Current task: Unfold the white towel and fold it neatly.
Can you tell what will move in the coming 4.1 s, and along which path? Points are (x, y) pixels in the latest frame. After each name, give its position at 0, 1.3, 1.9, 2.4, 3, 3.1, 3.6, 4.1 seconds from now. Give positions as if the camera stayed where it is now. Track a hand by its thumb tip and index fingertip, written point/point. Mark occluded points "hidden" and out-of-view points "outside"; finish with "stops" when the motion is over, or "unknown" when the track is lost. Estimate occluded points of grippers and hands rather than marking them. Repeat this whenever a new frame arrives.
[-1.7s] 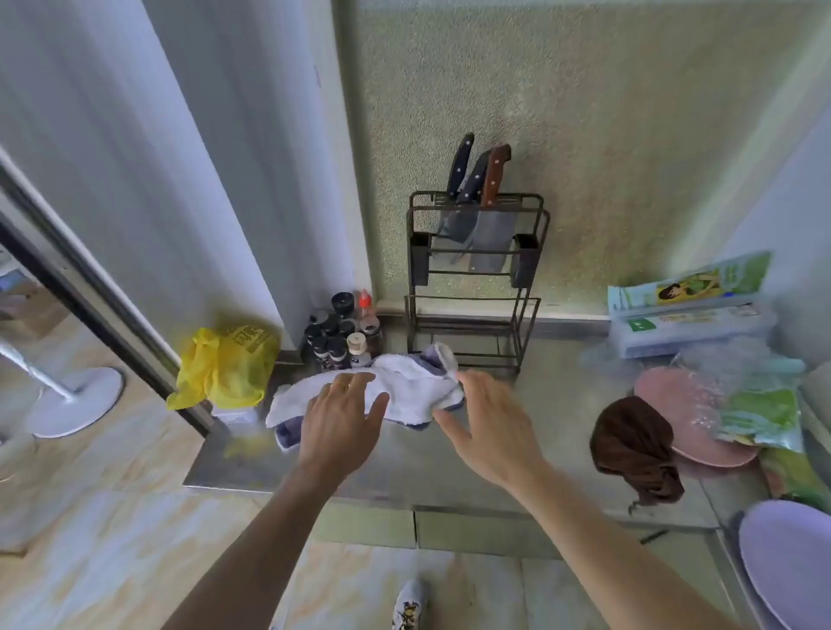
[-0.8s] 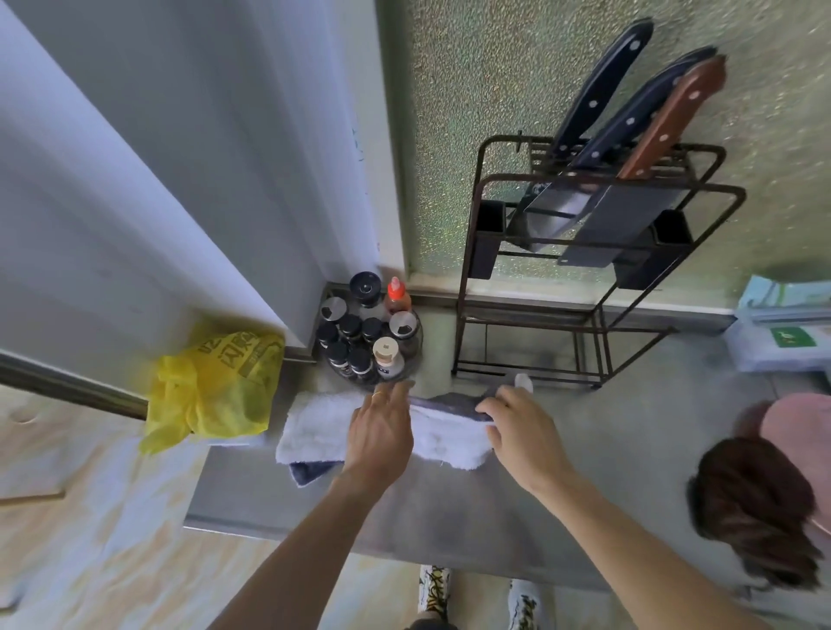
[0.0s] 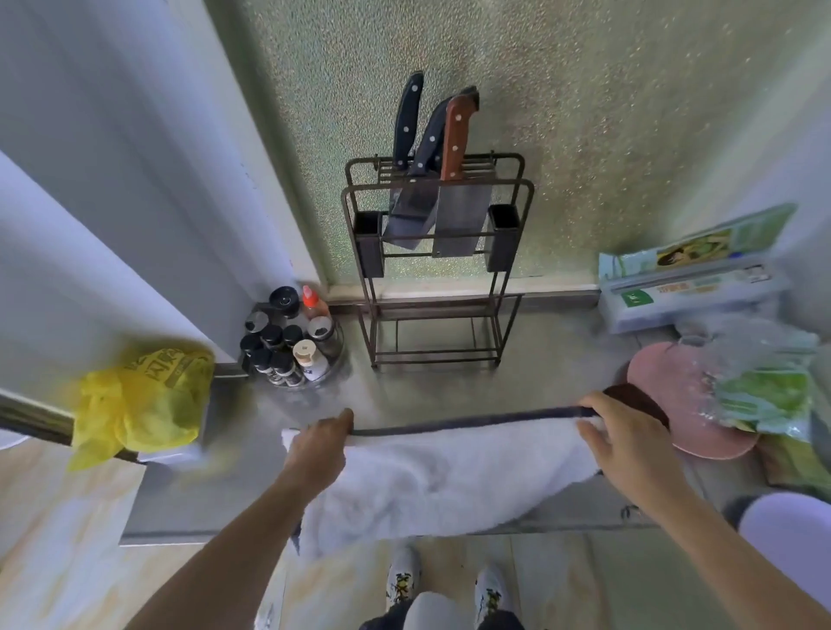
white towel with gray backing: (441, 481) (438, 476) (439, 452) (439, 439) (442, 439) (443, 440) (439, 437) (379, 432)
left hand: (325, 445)/(343, 432) (302, 506)/(303, 503) (326, 419)/(312, 418) (344, 408)/(328, 389) (442, 436)/(440, 404) (454, 438)/(454, 406) (464, 441)/(464, 412) (317, 416)/(332, 421)
right hand: (582, 431)/(582, 414) (580, 491)/(575, 479) (542, 404)/(554, 403) (536, 398)/(555, 386) (475, 411)/(490, 387) (492, 418)/(511, 395) (540, 438)/(558, 451) (334, 468)/(343, 442)

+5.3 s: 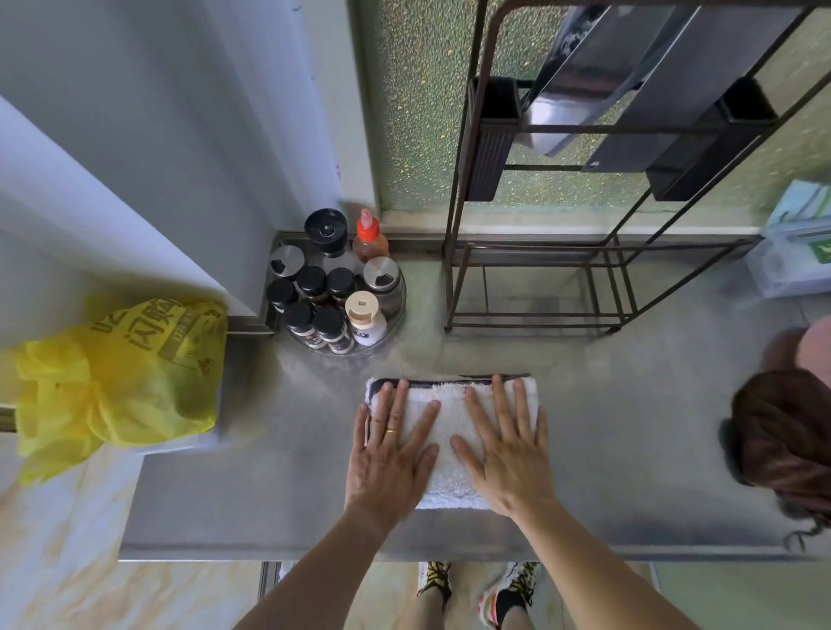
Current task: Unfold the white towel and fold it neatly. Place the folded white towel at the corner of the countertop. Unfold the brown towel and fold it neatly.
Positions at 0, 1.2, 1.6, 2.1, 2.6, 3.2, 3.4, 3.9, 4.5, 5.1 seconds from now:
white towel with gray backing: (451, 439) (411, 441) (401, 442) (409, 438) (413, 439) (741, 400) (752, 320) (696, 272) (694, 269) (694, 279)
brown towel: (786, 442) (786, 442) (786, 442) (786, 442) (786, 442) (786, 442) (786, 442) (786, 442) (786, 442) (804, 459)
left hand: (430, 444)/(428, 398) (366, 410)/(380, 420) (378, 423)/(376, 381) (382, 434)/(383, 382) (379, 420)/(382, 376) (725, 399)/(703, 401) (761, 332)/(745, 334) (713, 284)/(724, 319) (713, 309)/(701, 265) (787, 429)/(781, 415)
right hand: (457, 436)/(476, 388) (368, 463)/(383, 415) (397, 448)/(397, 395) (394, 444)/(412, 388) (413, 443)/(421, 439) (801, 379)/(776, 361) outside/(828, 316) (742, 271)/(744, 265) (722, 307)/(731, 262) (813, 405)/(800, 393)

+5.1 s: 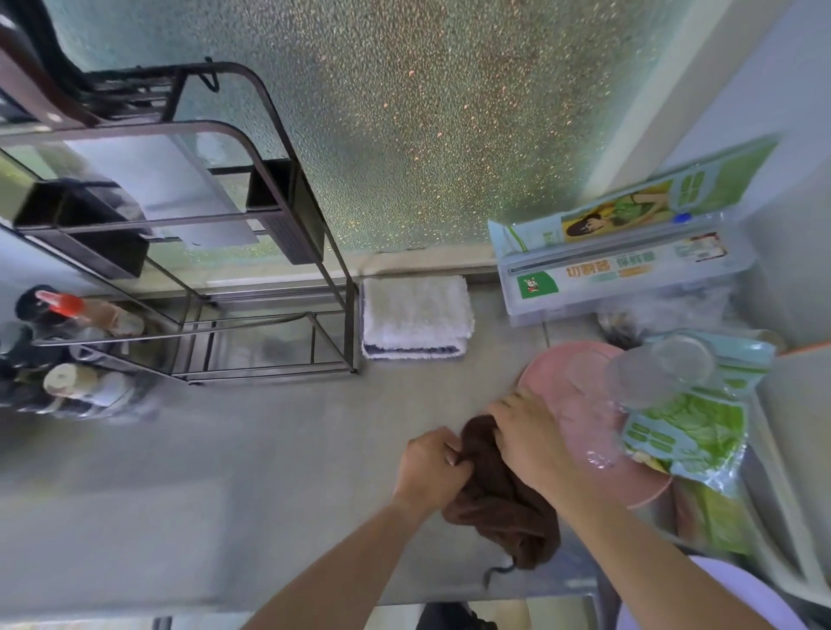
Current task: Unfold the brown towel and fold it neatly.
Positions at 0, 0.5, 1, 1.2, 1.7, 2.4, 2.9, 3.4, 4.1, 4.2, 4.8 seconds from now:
brown towel: (500, 496) (361, 511) (93, 597) outside (61, 628) (199, 520) (248, 521) (271, 495) (268, 495) (272, 495) (305, 460)
left hand: (464, 471)/(464, 456) (342, 528)/(316, 514) outside outside outside (39, 605)/(22, 609) (123, 549)/(115, 550) (167, 466)/(166, 459) (253, 530)/(269, 496) (275, 550)/(289, 521) (307, 586)/(309, 516)
right hand: (508, 441)/(497, 430) (390, 485)/(354, 477) (157, 595)/(124, 574) outside/(120, 601) (174, 602)/(174, 596) (325, 588)/(314, 587) (326, 534)/(331, 532) (347, 453)/(356, 447) (320, 472)/(325, 444) (324, 474)/(333, 454) (334, 533)/(334, 528)

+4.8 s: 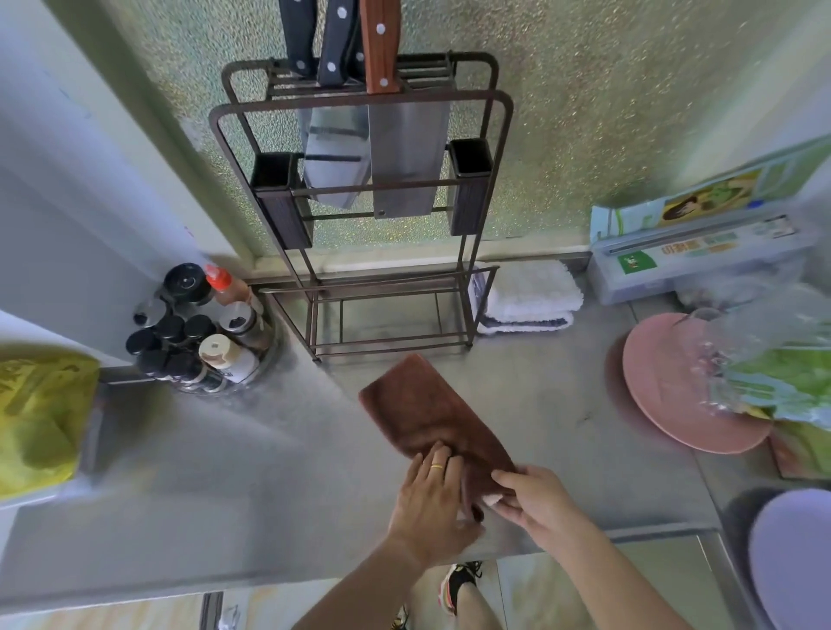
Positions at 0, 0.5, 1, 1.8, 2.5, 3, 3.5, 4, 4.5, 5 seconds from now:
brown towel: (435, 426) (430, 445) (420, 474) (418, 445) (411, 429) (410, 432) (416, 455) (416, 435) stops
left hand: (477, 529)/(458, 471) (413, 523)/(430, 499) (387, 550)/(414, 507) (387, 438)/(383, 416) (403, 446)/(402, 410) (415, 500)/(407, 467) (391, 507)/(397, 490) (379, 430)/(374, 424) (406, 449)/(405, 408) (413, 451)/(405, 409)
right hand: (493, 480)/(490, 477) (478, 509)/(488, 485) (458, 553)/(454, 530) (436, 426)/(435, 406) (423, 439)/(418, 406) (446, 486)/(435, 448) (451, 487)/(451, 478) (441, 427)/(450, 423) (430, 428)/(437, 400) (416, 455)/(423, 410)

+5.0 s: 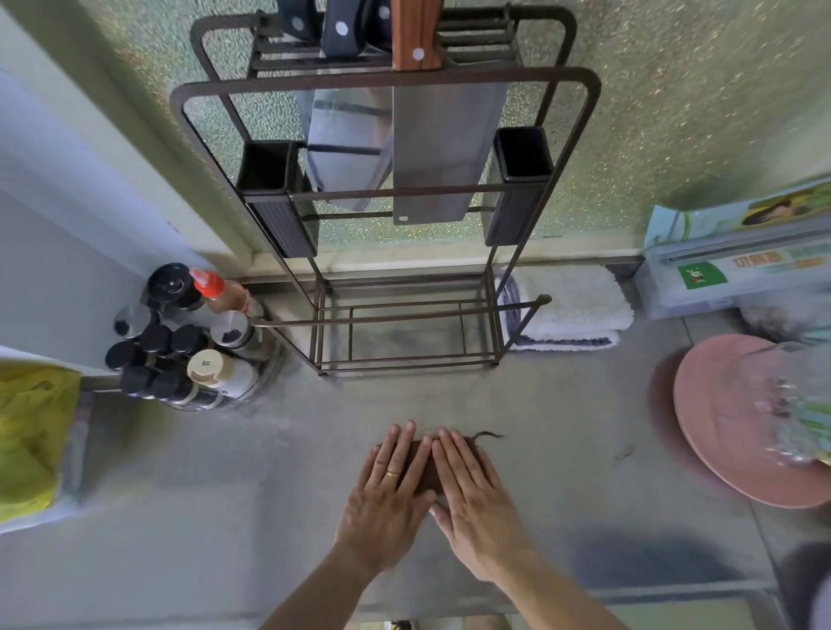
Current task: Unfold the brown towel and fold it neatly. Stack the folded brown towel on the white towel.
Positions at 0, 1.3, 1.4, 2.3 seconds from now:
brown towel: (430, 466) (592, 405) (622, 354) (570, 296)
left hand: (428, 489)/(420, 439) (552, 401)/(541, 395) (581, 351)/(571, 335) (562, 308)/(553, 269)
right hand: (432, 494)/(442, 442) (633, 410)/(630, 393) (659, 362)/(660, 345) (583, 306)/(569, 285)

